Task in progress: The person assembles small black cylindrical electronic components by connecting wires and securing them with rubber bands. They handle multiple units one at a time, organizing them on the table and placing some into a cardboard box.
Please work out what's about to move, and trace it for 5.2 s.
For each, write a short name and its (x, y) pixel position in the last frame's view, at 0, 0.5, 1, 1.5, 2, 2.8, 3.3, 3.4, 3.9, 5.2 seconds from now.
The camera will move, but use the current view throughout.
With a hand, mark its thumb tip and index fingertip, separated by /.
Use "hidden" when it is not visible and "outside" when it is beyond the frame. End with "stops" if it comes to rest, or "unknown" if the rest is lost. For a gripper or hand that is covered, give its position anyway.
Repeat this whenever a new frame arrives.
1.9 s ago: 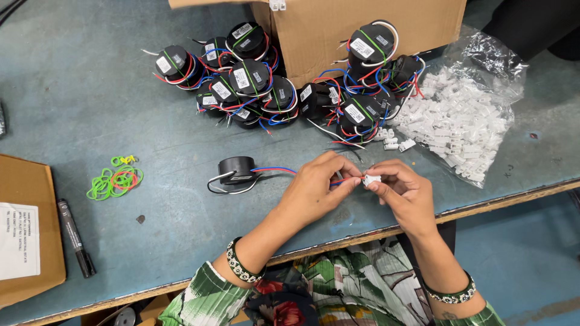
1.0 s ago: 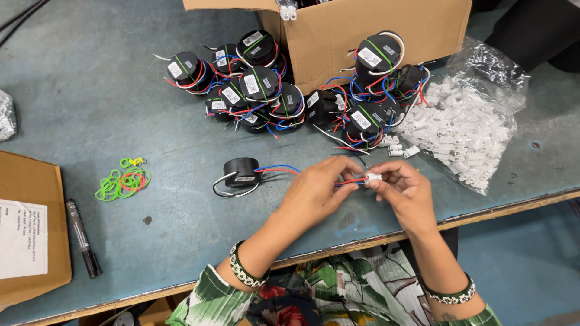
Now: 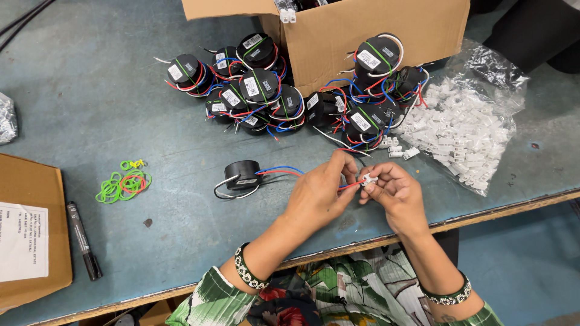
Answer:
black cylindrical component with wires: (242, 175) (242, 174) (241, 176) (240, 174) (241, 176) outside hidden hidden hidden hidden
small white wire connector: (369, 180) (367, 173) (367, 171) (363, 171) (354, 182) (353, 21) hidden hidden hidden hidden
left hand: (356, 188)/(349, 167) (356, 182)/(350, 168) (353, 181)/(344, 168) (355, 181)/(344, 167) (221, 117)/(202, 111) (186, 133)/(165, 128) (286, 131)/(272, 116) (291, 129)/(275, 109) (297, 128)/(279, 106) (321, 144)/(312, 122)
right hand: (367, 185)/(371, 176) (364, 179)/(372, 175) (366, 177)/(373, 171) (361, 177)/(368, 173) (320, 194)/(326, 162) outside (348, 254)/(349, 244) (357, 234)/(356, 218) (373, 209)/(377, 195) (378, 216)/(383, 200)

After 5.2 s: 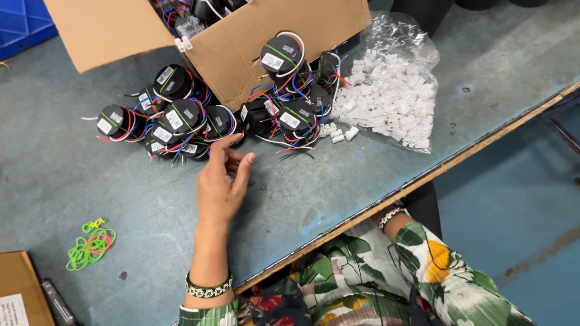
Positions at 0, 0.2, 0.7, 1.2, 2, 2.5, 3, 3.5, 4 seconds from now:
black cylindrical component with wires: (182, 116) (182, 116) (182, 116) (173, 122) (209, 134) (274, 170) (288, 190) (300, 213) (285, 203)
green rubber band: hidden hidden hidden hidden hidden (275, 167) (299, 182) (310, 213) (288, 223)
left hand: (252, 155)/(237, 137) (254, 157)/(238, 137) (236, 159)/(221, 144) (210, 149)/(201, 134) (221, 145)/(200, 120) (248, 157)/(274, 150) (286, 188)/(295, 169) (304, 231)/(313, 189) (284, 175)/(283, 168)
right hand: (356, 196)/(357, 180) (355, 192)/(356, 175) (338, 197)/(336, 182) (336, 207)/(333, 191) (337, 227)/(335, 210) (301, 200)/(304, 172) (321, 179)/(317, 172) (346, 146)/(338, 150) (323, 109)/(315, 110)

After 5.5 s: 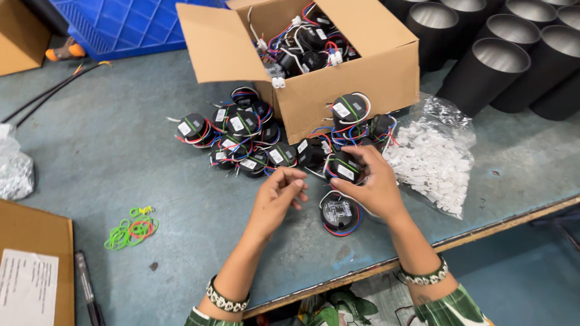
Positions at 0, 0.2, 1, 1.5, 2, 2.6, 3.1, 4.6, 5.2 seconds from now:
black cylindrical component with wires: (345, 168) (343, 175) (347, 189) (342, 199) (350, 176) (340, 186) (337, 187) (256, 204) (256, 204)
black cylindrical component with wires: (282, 156) (282, 156) (282, 156) (282, 156) (282, 156) (282, 156) (282, 156) (282, 155) (311, 166)
green rubber band: (347, 165) (343, 173) (351, 192) (349, 203) (352, 175) (349, 189) (345, 193) (292, 139) (317, 146)
left hand: (301, 183)/(305, 178) (309, 185)/(313, 176) (331, 209)/(327, 190) (284, 170)/(273, 169) (335, 210)/(328, 188) (332, 206)/(329, 185) (317, 197)/(318, 189) (244, 156)/(247, 150) (270, 165)/(269, 153)
right hand: (334, 182)/(344, 149) (351, 186)/(341, 153) (369, 182)/(344, 173) (366, 193)/(338, 173) (350, 197)/(344, 171) (333, 216)/(349, 168) (328, 220)/(343, 171) (290, 174)/(277, 148) (305, 191)/(301, 147)

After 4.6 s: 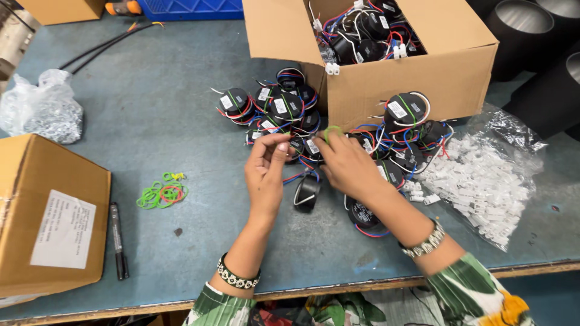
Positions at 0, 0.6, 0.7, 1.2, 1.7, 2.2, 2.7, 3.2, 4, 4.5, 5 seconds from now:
black cylindrical component with wires: (316, 148) (346, 165) (344, 170) (346, 173) (347, 176) (356, 170) (332, 200) (332, 218) (344, 178) (339, 191) (342, 194)
green rubber band: (333, 133) (360, 145) (366, 148) (396, 161) (401, 178) hidden hidden hidden hidden hidden hidden
green rubber band: hidden (336, 166) (355, 171) (345, 174) (346, 175) (355, 169) (330, 204) (330, 217) (346, 171) (338, 185) (337, 190)
left hand: (283, 143)/(286, 137) (308, 157)/(308, 145) (335, 181)/(328, 152) (343, 188)/(332, 156) (340, 187)/(332, 157) (324, 169)/(323, 163) (286, 150)/(287, 148) (279, 147)/(280, 147) (313, 167)/(314, 159) (317, 185)/(314, 175) (317, 196)/(315, 188)
right hand: (324, 169)/(316, 140) (341, 192)/(346, 144) (343, 195)/(351, 150) (345, 198)/(364, 152) (339, 202)/(366, 160) (354, 194)/(381, 147) (342, 220)/(346, 177) (349, 231)/(331, 183) (362, 189)/(349, 155) (358, 198)/(340, 168) (359, 198)/(341, 169)

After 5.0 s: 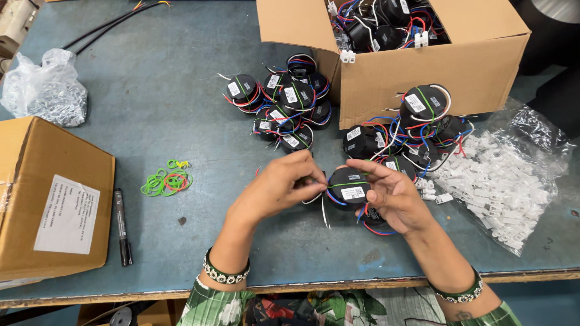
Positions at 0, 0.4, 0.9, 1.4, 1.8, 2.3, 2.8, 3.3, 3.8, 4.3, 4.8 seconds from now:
black cylindrical component with wires: (349, 187) (349, 194) (358, 162) (322, 158) (320, 161) (330, 154) stops
black cylindrical component with wires: (297, 95) (297, 95) (297, 95) (297, 95) (297, 95) (297, 95) (293, 98) (320, 134) (362, 179) (330, 202) (327, 218)
green rubber band: (345, 184) (341, 176) (372, 153) (374, 156) (401, 154) (400, 159) (393, 173) (393, 169) (402, 169) (360, 192) (358, 195)
left hand: (324, 190)/(322, 181) (324, 175)/(319, 166) (327, 168)/(328, 174) (298, 146)/(307, 159) (312, 161)/(318, 171) (272, 130)/(270, 129) (304, 102)/(273, 101) (325, 139)/(307, 117) (347, 173)/(340, 162) (328, 160)/(322, 155) (308, 146)/(303, 144)
right hand: (368, 193)/(350, 162) (370, 201)/(347, 166) (375, 179)/(371, 137) (396, 176)/(386, 135) (430, 178)/(420, 139) (423, 175)/(409, 152) (406, 184)/(381, 161) (374, 181)/(371, 150) (362, 191)/(369, 162) (340, 212)/(344, 185) (341, 213)/(342, 199)

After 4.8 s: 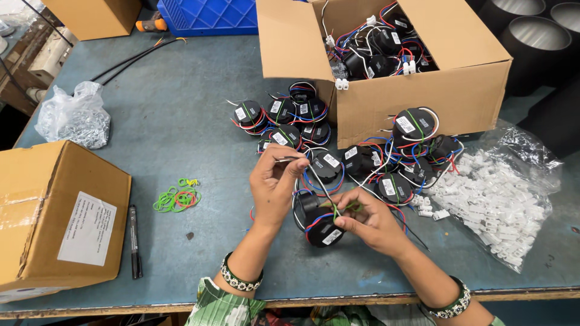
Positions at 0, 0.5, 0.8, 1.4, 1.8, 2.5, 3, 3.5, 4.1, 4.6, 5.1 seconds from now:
black cylindrical component with wires: (324, 227) (316, 238) (316, 238) (322, 238) stops
black cylindrical component with wires: (285, 138) (285, 138) (285, 138) (285, 138) (287, 139) (328, 168) (358, 174) (333, 187) (339, 191) (346, 199) (346, 199)
green rubber band: (353, 206) (353, 199) (368, 183) (368, 161) (375, 166) (385, 164) (390, 162) (368, 166) (375, 164) (400, 158) hidden
left hand: (305, 161)/(300, 159) (295, 154)/(292, 152) (295, 154)/(292, 153) (240, 134)/(249, 132) (276, 138)/(265, 133) (323, 171)/(304, 149) (329, 170)/(328, 164) (305, 154)/(310, 160) (261, 131)/(261, 134) (236, 116)/(223, 115) (262, 130)/(241, 115)
right hand: (338, 223)/(339, 210) (331, 226)/(330, 220) (339, 206)/(340, 198) (341, 181)/(343, 177) (362, 170)/(367, 164) (360, 181)/(353, 166) (351, 190)/(356, 166) (338, 206)/(341, 178) (344, 187)/(344, 169) (363, 175)/(365, 162) (376, 172)/(369, 169)

